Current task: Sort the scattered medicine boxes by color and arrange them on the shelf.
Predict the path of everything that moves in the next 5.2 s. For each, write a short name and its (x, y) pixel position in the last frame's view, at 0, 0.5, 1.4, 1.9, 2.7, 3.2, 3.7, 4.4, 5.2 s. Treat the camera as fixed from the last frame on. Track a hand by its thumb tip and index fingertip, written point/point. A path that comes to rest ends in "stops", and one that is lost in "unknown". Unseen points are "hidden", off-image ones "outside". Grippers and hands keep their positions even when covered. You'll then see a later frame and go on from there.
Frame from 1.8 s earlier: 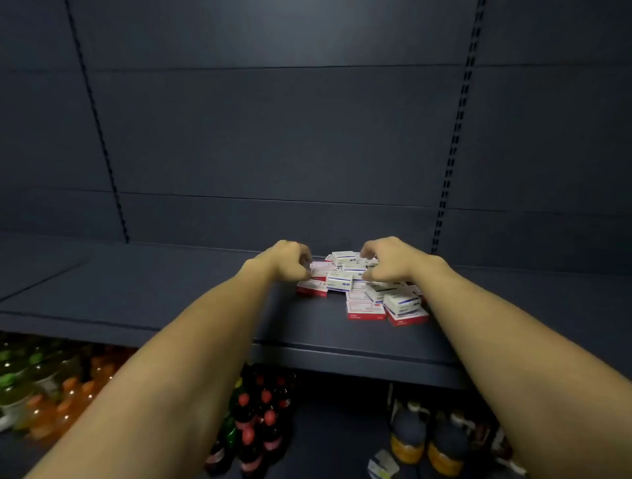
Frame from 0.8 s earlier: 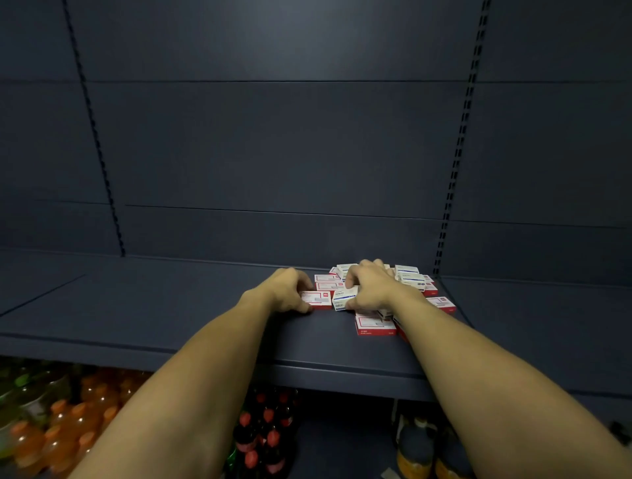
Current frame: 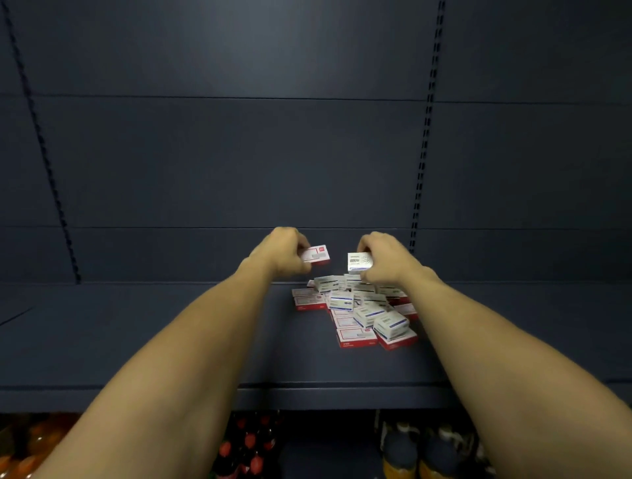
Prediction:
red and white medicine box: (315, 255) (398, 262) (582, 281) outside outside outside (621, 269) (613, 281) (609, 282)
white and blue medicine box: (359, 262) (464, 275) outside outside outside outside outside outside outside
left hand: (307, 267)/(309, 258) (388, 276)/(388, 261) (569, 293)/(559, 277) (631, 284)/(620, 271) outside outside (614, 273)/(603, 271) (610, 279)/(593, 272) (614, 260)/(595, 251)
right hand: (364, 275)/(362, 258) (464, 290)/(470, 272) outside outside outside outside outside outside outside

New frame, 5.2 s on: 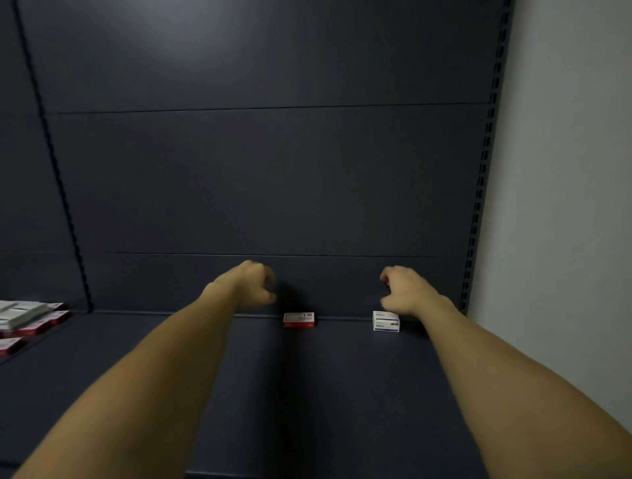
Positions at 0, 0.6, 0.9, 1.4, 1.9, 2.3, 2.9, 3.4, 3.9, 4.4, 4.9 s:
left hand: (272, 295)/(272, 282) (159, 304)/(148, 284) (41, 320)/(31, 307) outside outside outside outside outside outside outside outside
right hand: (387, 301)/(383, 282) (257, 290)/(267, 267) (183, 296)/(193, 273) (7, 324)/(25, 299) outside outside outside outside outside outside outside

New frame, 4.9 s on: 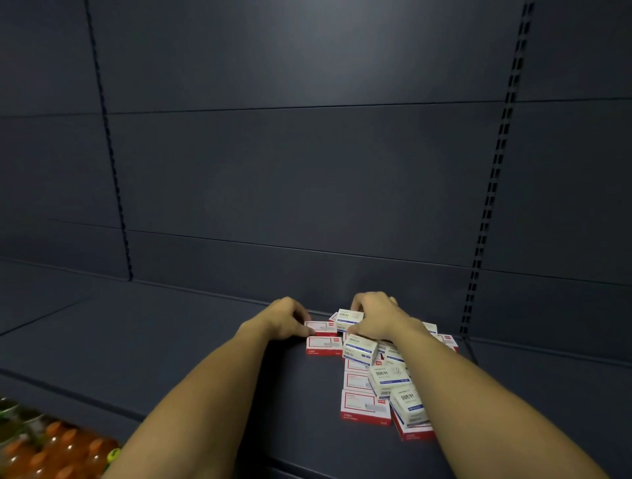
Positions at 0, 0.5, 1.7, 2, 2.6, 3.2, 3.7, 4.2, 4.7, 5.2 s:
red and white medicine box: (321, 327) (322, 304) (550, 381) outside outside outside outside outside outside outside
white and blue medicine box: (350, 320) (358, 306) (609, 403) outside outside outside outside outside outside outside
left hand: (314, 334)/(310, 325) (317, 312)/(314, 298) (525, 393)/(520, 362) outside outside outside outside outside outside outside
right hand: (346, 330)/(352, 315) (357, 319)/(360, 299) (608, 429)/(599, 388) outside outside outside outside outside outside outside

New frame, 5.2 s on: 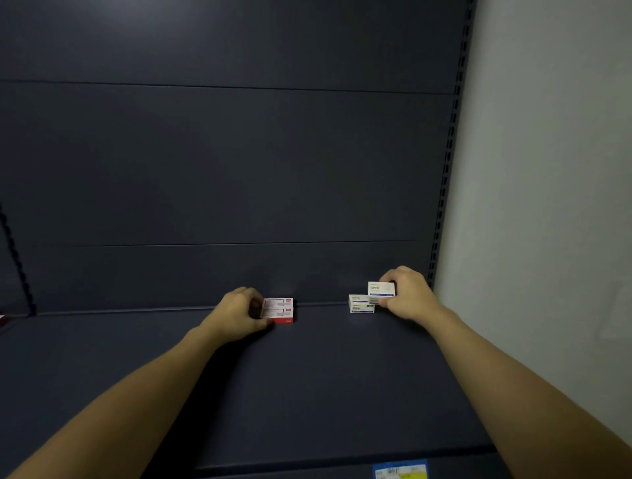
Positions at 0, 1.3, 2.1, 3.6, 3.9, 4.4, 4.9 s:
white and blue medicine box: (381, 291) (393, 302) stops
left hand: (271, 321)/(263, 303) (207, 299)/(206, 298) outside outside outside outside outside
right hand: (380, 302)/(380, 289) (323, 278)/(325, 260) (3, 378)/(28, 334) outside outside outside outside

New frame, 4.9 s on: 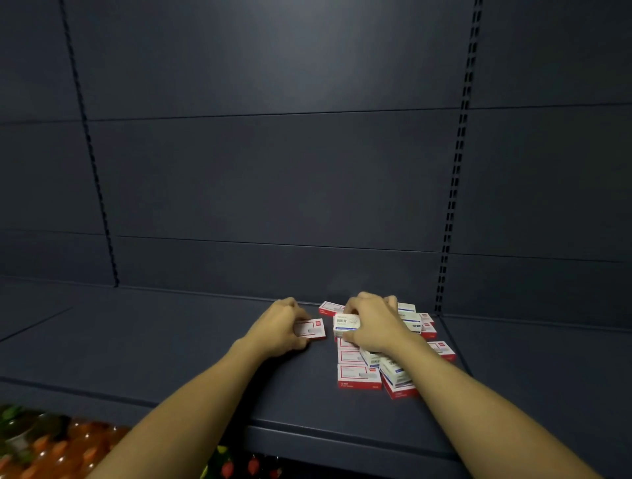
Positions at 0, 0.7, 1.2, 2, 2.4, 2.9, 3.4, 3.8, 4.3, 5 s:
red and white medicine box: (310, 329) (348, 298) (427, 304) outside outside outside outside outside outside outside
white and blue medicine box: (347, 324) (399, 303) (491, 318) outside outside outside outside outside outside outside
left hand: (308, 338)/(312, 317) (349, 309)/(349, 281) (427, 317)/(430, 291) outside outside outside outside outside outside outside
right hand: (337, 329)/(343, 314) (392, 319)/(395, 297) (494, 332)/(497, 312) outside outside outside outside outside outside outside

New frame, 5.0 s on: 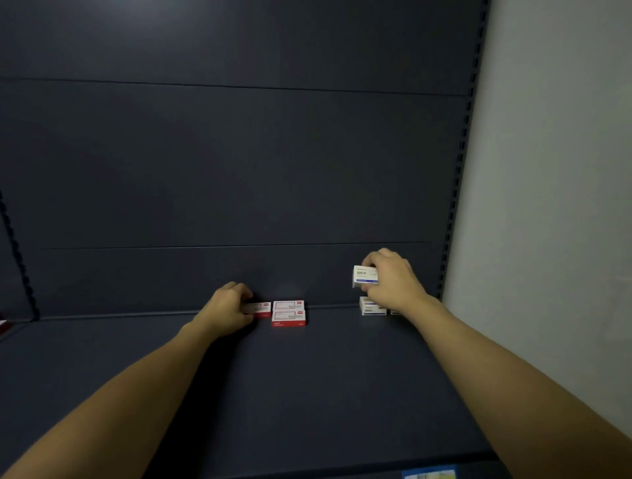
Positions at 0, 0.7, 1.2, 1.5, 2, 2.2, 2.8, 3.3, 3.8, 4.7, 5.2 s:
white and blue medicine box: (365, 277) (376, 313) (370, 316) (370, 316) (370, 316) hidden hidden hidden hidden hidden hidden
left hand: (251, 314)/(249, 296) (241, 295)/(239, 281) (226, 302)/(223, 287) (166, 319)/(164, 314) outside outside outside outside outside outside outside
right hand: (363, 287)/(363, 267) (373, 319)/(370, 297) (340, 302)/(337, 281) (285, 306)/(285, 289) (100, 346)/(123, 322) outside/(32, 346) outside outside outside outside outside

